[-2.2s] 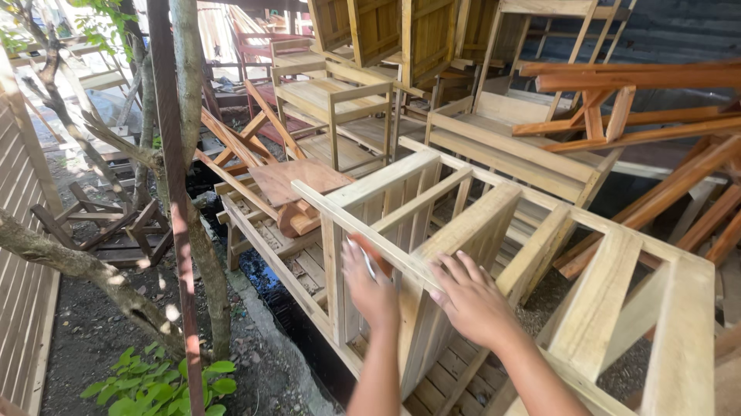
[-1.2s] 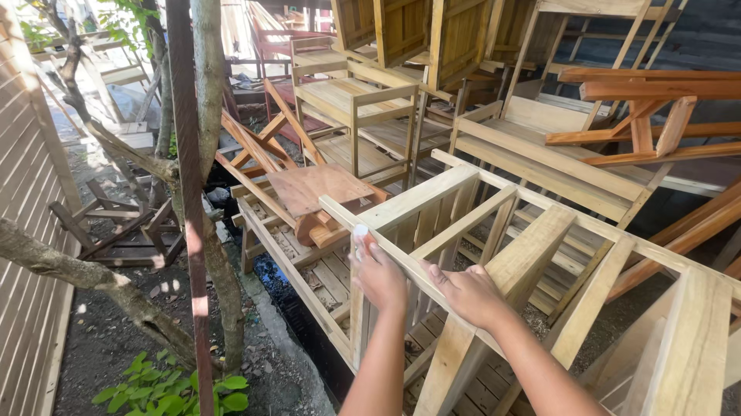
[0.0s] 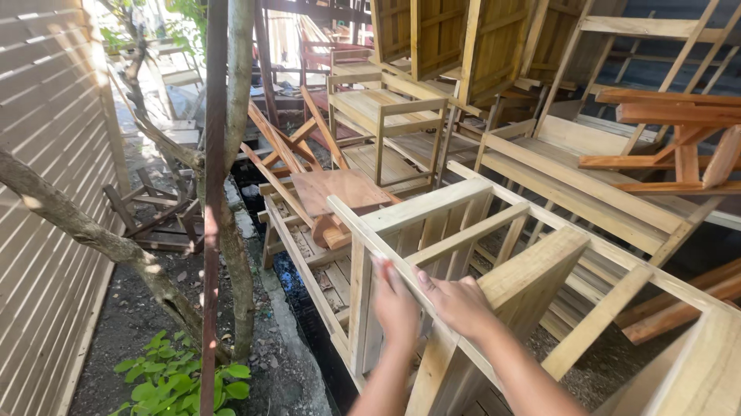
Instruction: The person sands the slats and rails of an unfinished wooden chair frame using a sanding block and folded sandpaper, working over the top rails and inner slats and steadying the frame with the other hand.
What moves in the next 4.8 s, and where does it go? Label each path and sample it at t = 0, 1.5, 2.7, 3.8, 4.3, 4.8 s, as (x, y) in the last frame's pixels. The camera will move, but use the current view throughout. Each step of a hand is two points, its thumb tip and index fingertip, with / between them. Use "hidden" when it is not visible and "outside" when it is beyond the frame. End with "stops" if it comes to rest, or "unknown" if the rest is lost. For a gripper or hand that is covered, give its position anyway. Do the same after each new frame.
folded orange and white sandpaper: (380, 263) (370, 251) (334, 230) (356, 239) (350, 227) (350, 231)
left hand: (393, 269)/(381, 257) (383, 258)/(372, 246) (360, 234)/(353, 207) (368, 234)/(356, 223) (352, 217)/(346, 208) (351, 211)/(347, 203)
right hand: (419, 275)/(414, 271) (432, 265)/(417, 273) (399, 292)/(406, 259) (398, 270)/(402, 249) (393, 274)/(403, 250) (390, 285)/(404, 253)

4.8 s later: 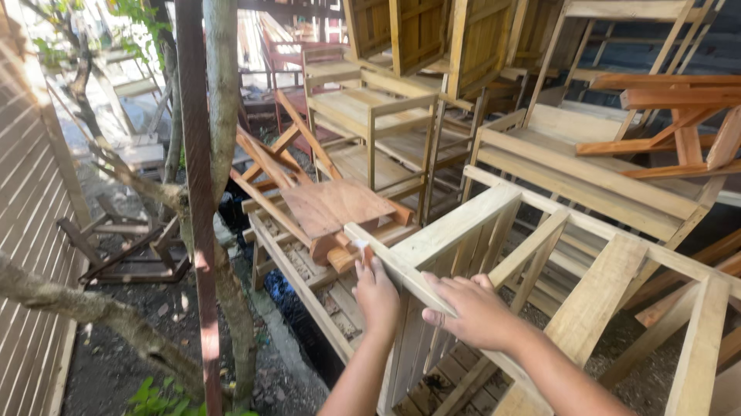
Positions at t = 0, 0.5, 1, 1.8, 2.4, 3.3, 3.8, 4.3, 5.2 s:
folded orange and white sandpaper: (365, 254) (358, 232) (342, 221) (355, 242) (369, 257) (412, 286) (513, 396) (561, 407) (482, 355)
left hand: (365, 232)/(356, 222) (366, 228)/(357, 219) (354, 226)/(358, 229) (370, 253)/(360, 242) (389, 267)/(375, 252) (431, 297)/(413, 282) outside/(528, 387) outside/(558, 404) (510, 361)/(477, 332)
right hand: (422, 314)/(427, 273) (424, 316)/(428, 271) (422, 317)/(426, 270) (419, 324)/(424, 271) (423, 300)/(420, 273) (491, 295)/(453, 284) (558, 377)/(513, 353) outside/(582, 393) outside/(543, 370)

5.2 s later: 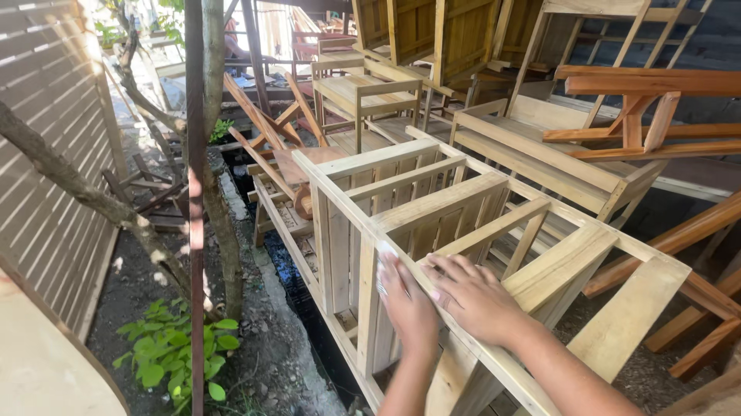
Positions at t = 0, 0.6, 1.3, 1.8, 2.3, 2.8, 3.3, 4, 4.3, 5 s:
folded orange and white sandpaper: (384, 259) (413, 286) (382, 252) (393, 258) (377, 240) (409, 296) (429, 329) (451, 363) (391, 208) (393, 239)
left hand: (401, 261)/(386, 245) (425, 296)/(407, 277) (400, 270)/(394, 259) (410, 277)/(403, 265) (399, 264)/(390, 251) (442, 318)/(421, 292) (458, 341)/(441, 313) (518, 380)/(525, 348) (365, 206)/(374, 193) (365, 248)/(392, 226)
right hand: (432, 296)/(421, 266) (443, 292)/(425, 271) (440, 287)/(423, 267) (437, 287)/(423, 269) (502, 350)/(481, 322) (510, 354)/(512, 356) (510, 354)/(507, 354) (530, 347)/(516, 358) (514, 317)/(520, 326) (434, 236)/(466, 220)

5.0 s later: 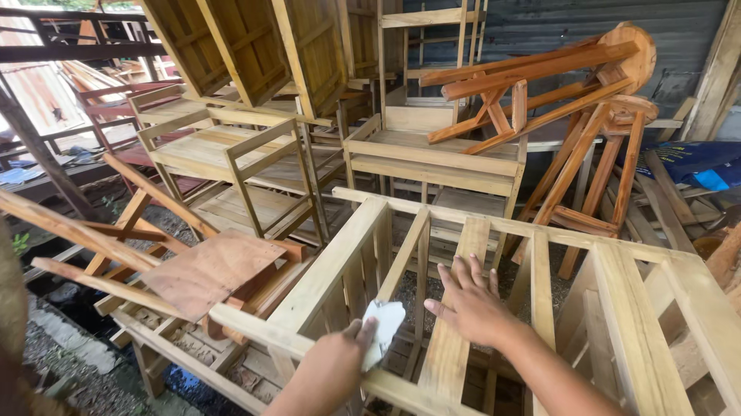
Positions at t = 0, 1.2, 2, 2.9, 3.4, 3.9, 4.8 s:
folded orange and white sandpaper: (381, 328) (426, 261) (421, 286) (423, 239) (428, 235) (428, 233) (409, 304)
left hand: (354, 356)/(371, 312) (409, 282)/(422, 263) (414, 300)/(416, 300) (427, 260)/(423, 266) (444, 247)/(435, 237) (447, 246)/(446, 244) (420, 330)/(419, 329)
right hand: (426, 303)/(441, 266) (449, 313)/(466, 263) (454, 318)/(472, 263) (447, 311)/(468, 262) (452, 311)/(470, 260) (456, 304)/(471, 257) (460, 317)/(481, 274)

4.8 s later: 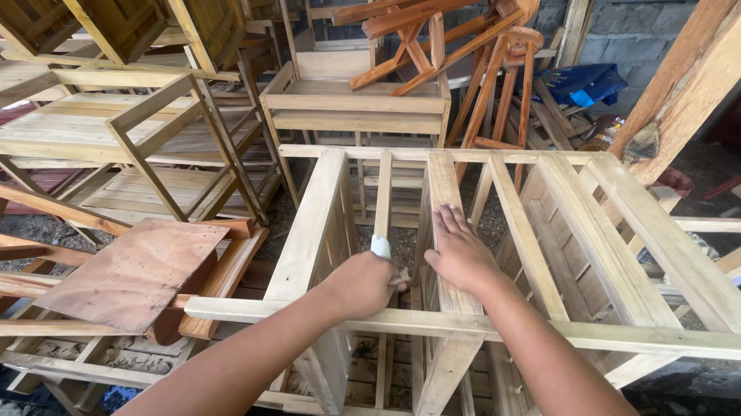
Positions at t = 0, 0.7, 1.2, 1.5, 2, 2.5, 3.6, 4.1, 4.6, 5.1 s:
folded orange and white sandpaper: (382, 251) (384, 227) (381, 216) (393, 171) (392, 178) (388, 184) (388, 176) (383, 195) (366, 273) (359, 240)
left hand: (399, 272)/(396, 272) (401, 262)/(402, 260) (396, 239)/(401, 244) (398, 167)/(395, 154) (387, 190)/(385, 182) (379, 198)/(382, 188) (385, 184)/(381, 176) (379, 201)/(368, 191) (357, 281)/(352, 255) (350, 255)/(344, 247)
right hand: (430, 251)/(440, 208) (431, 251)/(442, 211) (427, 264)/(439, 218) (428, 262)/(438, 217) (422, 235)/(430, 193) (418, 230)/(424, 188) (416, 229)/(419, 192) (413, 227)/(415, 191) (403, 219)/(405, 185) (389, 214)/(392, 183)

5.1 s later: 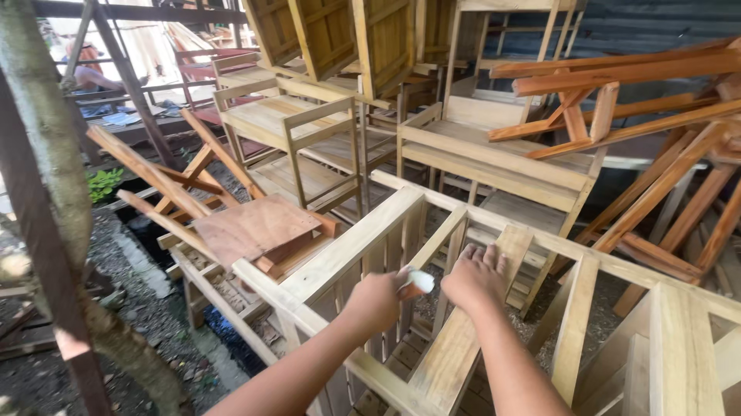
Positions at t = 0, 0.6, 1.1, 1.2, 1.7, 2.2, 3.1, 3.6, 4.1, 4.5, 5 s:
folded orange and white sandpaper: (417, 283) (448, 219) (431, 239) (423, 263) (420, 277) (389, 324) (382, 313) (400, 294) (398, 294) (462, 216) (449, 301)
left hand: (400, 294)/(401, 283) (453, 222)/(460, 217) (389, 258)/(377, 223) (382, 269)/(369, 231) (381, 262)/(375, 238) (360, 286)/(362, 255) (349, 273)/(356, 263) (354, 276)/(361, 264) (362, 264)/(369, 252) (368, 267)/(373, 247) (411, 253)/(423, 236)
right hand: (457, 272)/(476, 243) (463, 261)/(496, 219) (449, 241)/(440, 228) (437, 269)/(418, 250) (442, 309)/(404, 284) (427, 311)/(399, 289) (410, 313)/(379, 299) (408, 304)/(379, 303) (402, 316)/(387, 306) (444, 212)/(441, 206) (446, 297)/(450, 284)

